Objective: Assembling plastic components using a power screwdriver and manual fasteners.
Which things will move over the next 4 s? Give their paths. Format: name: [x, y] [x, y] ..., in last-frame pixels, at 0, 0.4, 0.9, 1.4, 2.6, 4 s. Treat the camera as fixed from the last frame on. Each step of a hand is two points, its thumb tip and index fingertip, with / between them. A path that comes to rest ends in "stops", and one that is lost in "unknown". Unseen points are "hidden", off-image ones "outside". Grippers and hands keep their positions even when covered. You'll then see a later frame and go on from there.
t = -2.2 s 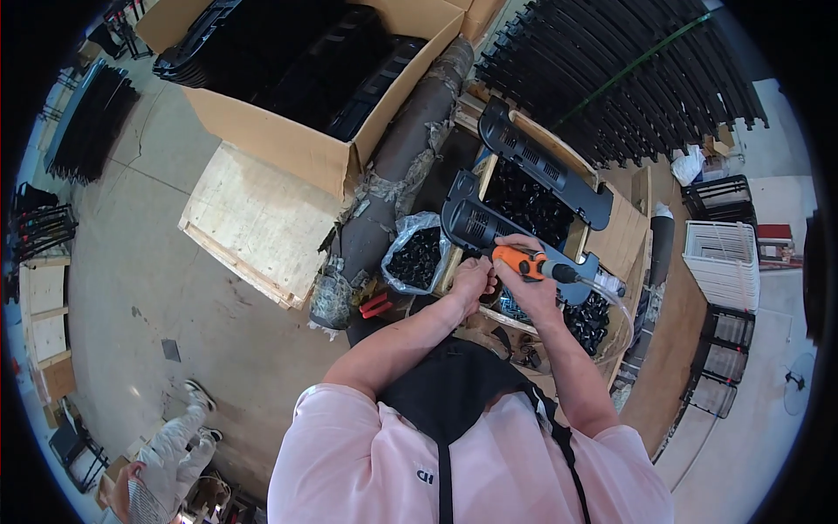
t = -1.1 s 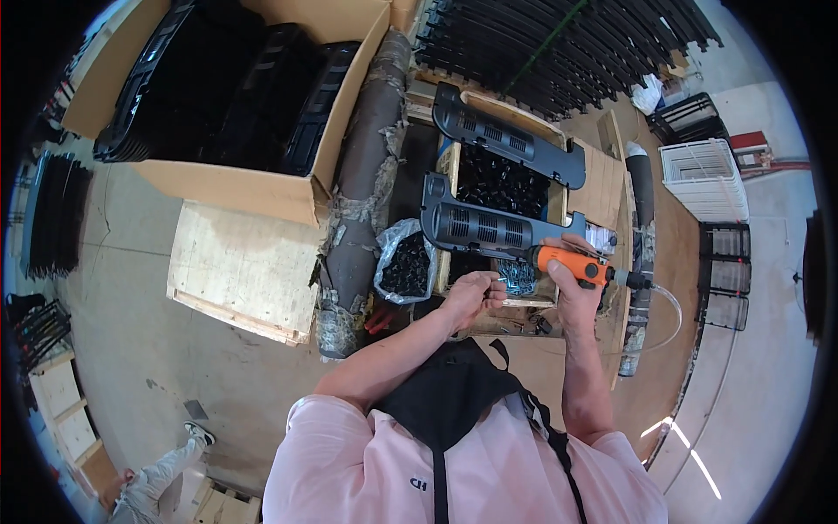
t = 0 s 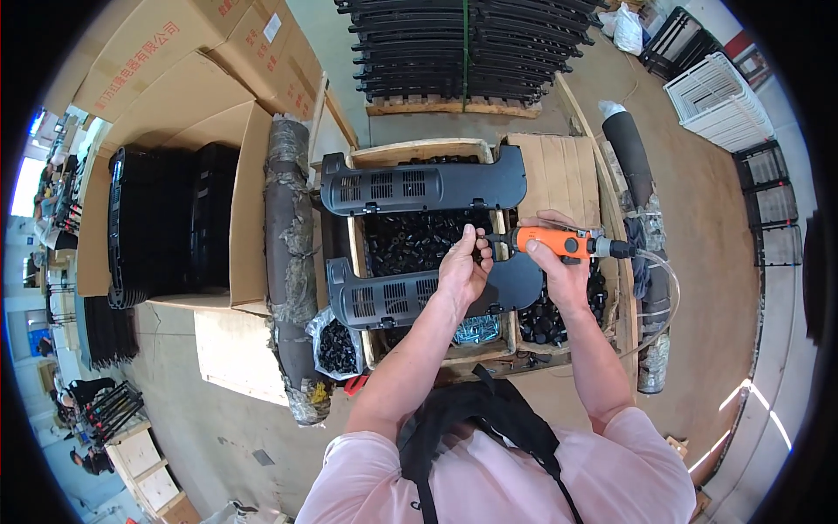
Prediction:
orange power screwdriver: [555, 242] [556, 228] [549, 200] [538, 200] [549, 201] [536, 204]
left hand: [467, 224]/[480, 233] [479, 217]/[493, 222] [469, 207]/[470, 218] [474, 207]/[473, 218] [468, 217]/[477, 219] [463, 210]/[476, 210]
right hand: [533, 245]/[542, 214] [533, 230]/[541, 202] [525, 204]/[534, 180] [515, 204]/[523, 179] [527, 205]/[536, 177] [514, 209]/[521, 181]

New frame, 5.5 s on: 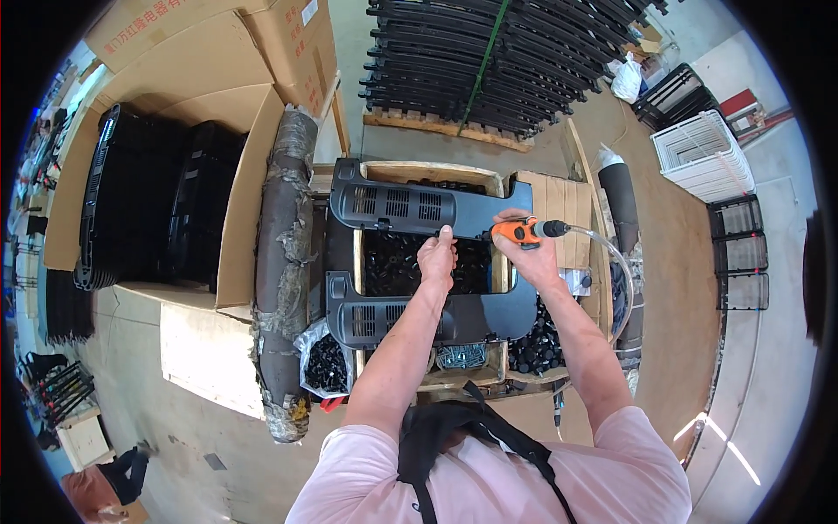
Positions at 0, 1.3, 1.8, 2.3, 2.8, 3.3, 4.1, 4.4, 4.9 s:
orange power screwdriver: [520, 232] [521, 226] [497, 238] [485, 241] [469, 233] [454, 232] [456, 222] [478, 234] [469, 237]
black vented plastic panel: [432, 208] [432, 219] [432, 219] [432, 219] [432, 219] [429, 220] [421, 219] stops
left hand: [448, 226]/[455, 242] [434, 250]/[439, 255] [408, 248]/[418, 248] [408, 246]/[418, 251] [394, 248]/[411, 252] [402, 234]/[414, 248] [401, 237]/[411, 249] [399, 253]/[412, 252] [392, 246]/[405, 246]
right hand: [499, 238]/[504, 218] [499, 233]/[505, 200] [473, 246]/[479, 214] [459, 249]/[465, 217] [445, 241]/[453, 211] [429, 243]/[434, 214] [431, 236]/[433, 202] [450, 243]/[456, 210] [443, 247]/[448, 215]

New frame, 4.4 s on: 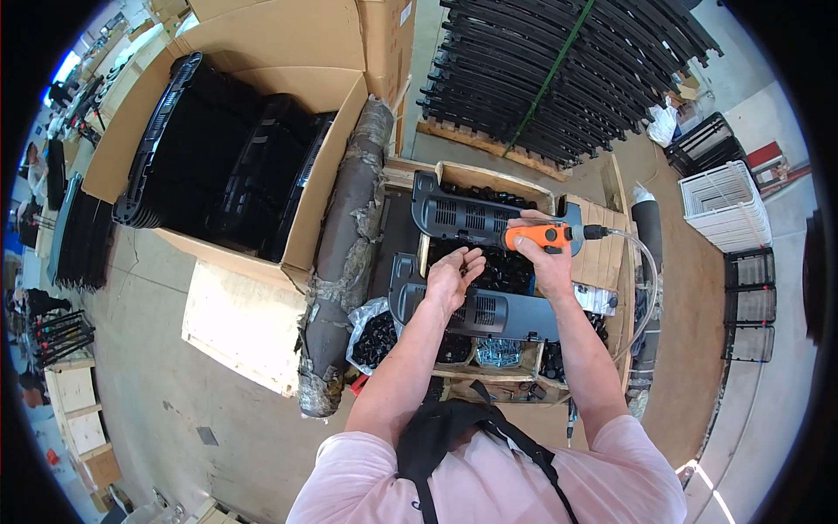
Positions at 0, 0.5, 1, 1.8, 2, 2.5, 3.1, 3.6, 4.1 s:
orange power screwdriver: [541, 236] [533, 237] [531, 237] [509, 230] [507, 227] [486, 226] [560, 252] [545, 401] [498, 386]
left hand: [457, 248]/[468, 250] [452, 241]/[464, 242] [453, 241]/[464, 241] [460, 243]/[466, 252] [470, 237]/[472, 251] [466, 235]/[472, 250] [466, 243]/[464, 261] [461, 356]/[454, 341] [471, 336]/[497, 287]
right hand: [517, 240]/[524, 213] [510, 242]/[516, 217] [511, 240]/[517, 215] [487, 235]/[494, 210] [485, 233]/[490, 207] [465, 238]/[466, 220] [528, 259]/[537, 224] [533, 400]/[530, 387] [493, 380]/[487, 379]

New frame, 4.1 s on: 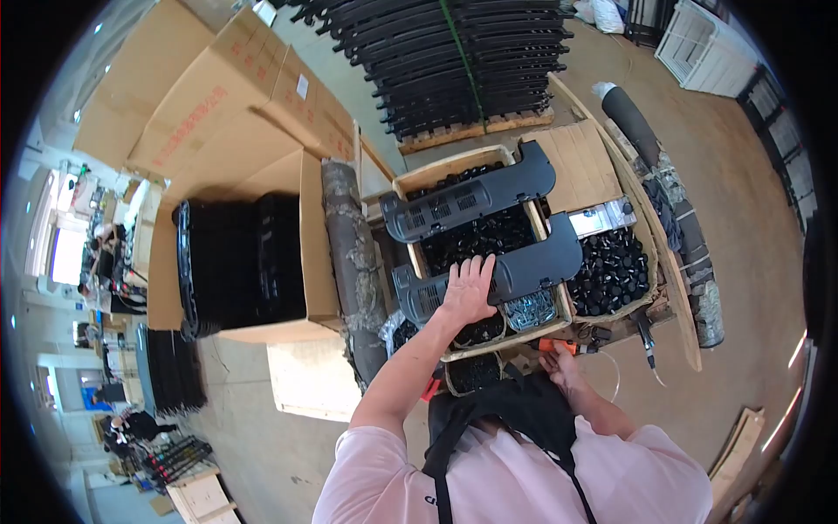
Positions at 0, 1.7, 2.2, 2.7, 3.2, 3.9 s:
black vented plastic panel: [471, 199] [466, 375] [325, 256] [299, 298] [241, 298] [293, 219]
black vented plastic panel: [494, 276] [453, 380] [294, 296] [277, 326] [220, 321] [277, 229]
left hand: [494, 310]/[492, 257] [459, 408]/[456, 347] [313, 379]/[275, 365] [330, 367]/[276, 351] [266, 353]/[220, 343] [294, 236]/[270, 228]
right hand: [556, 342]/[551, 344] [498, 346]/[472, 347] [344, 343]/[339, 319] [339, 372]/[332, 356] [380, 368]/[372, 339] [463, 373]/[468, 357]

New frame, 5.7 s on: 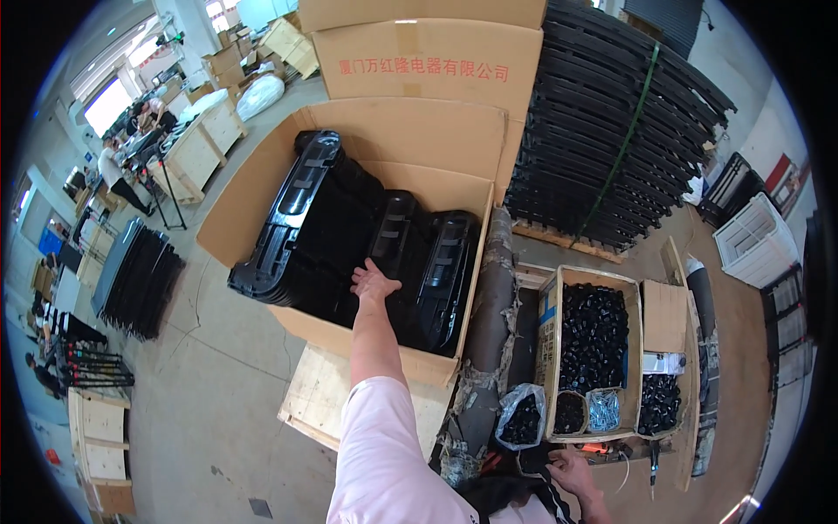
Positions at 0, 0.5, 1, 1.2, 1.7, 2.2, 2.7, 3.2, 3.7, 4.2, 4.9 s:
black vented plastic panel: [389, 246] [393, 243] [417, 214] [467, 223] [582, 371] [606, 362] [605, 300] [597, 301] stops
black vented plastic panel: hidden hidden [413, 217] [457, 225] [574, 370] [601, 368] [594, 359] stops
left hand: [399, 288]/[365, 261] [404, 281]/[376, 257] [421, 256]/[405, 231] [477, 319]/[482, 283] [580, 449]/[570, 412] [589, 458]/[582, 445] [584, 463]/[573, 450] [575, 436]/[567, 428] [549, 382]/[534, 368] [560, 377]/[551, 363] [564, 385]/[564, 394]
right hand: [548, 470]/[553, 458] [541, 470]/[544, 460] [547, 456]/[550, 441] [569, 420]/[580, 385] [582, 423]/[596, 372] [614, 390]/[606, 350] [613, 327]/[604, 292] [607, 384]/[597, 351] [635, 426]/[638, 402] [622, 451]/[620, 438] [597, 413]/[594, 404]

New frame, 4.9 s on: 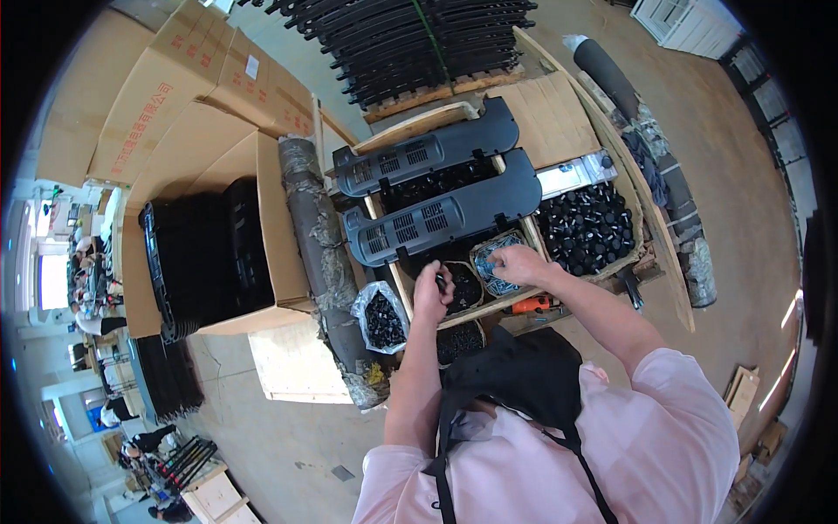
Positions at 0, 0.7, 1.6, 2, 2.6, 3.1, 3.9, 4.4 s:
small black plastic clip: [441, 282] [426, 302] [438, 283] [446, 285] [458, 279] [481, 261] [495, 241] [492, 222]
silver metal bolt: hidden hidden hidden hidden [502, 264] [501, 252] [512, 236] [503, 218]
left hand: [434, 260]/[442, 269] [415, 281]/[425, 285] [439, 273]/[446, 273] [445, 274]/[448, 271] [460, 274]/[464, 269] [484, 267]/[483, 259] [503, 251]/[497, 237] [497, 232]/[490, 216]
right hand: [497, 272]/[493, 261] [454, 281]/[445, 273] [501, 273]/[495, 258] [498, 264]/[500, 260] [504, 257]/[490, 258] [512, 249]/[499, 251] [515, 241]/[513, 237] [506, 222]/[505, 216]

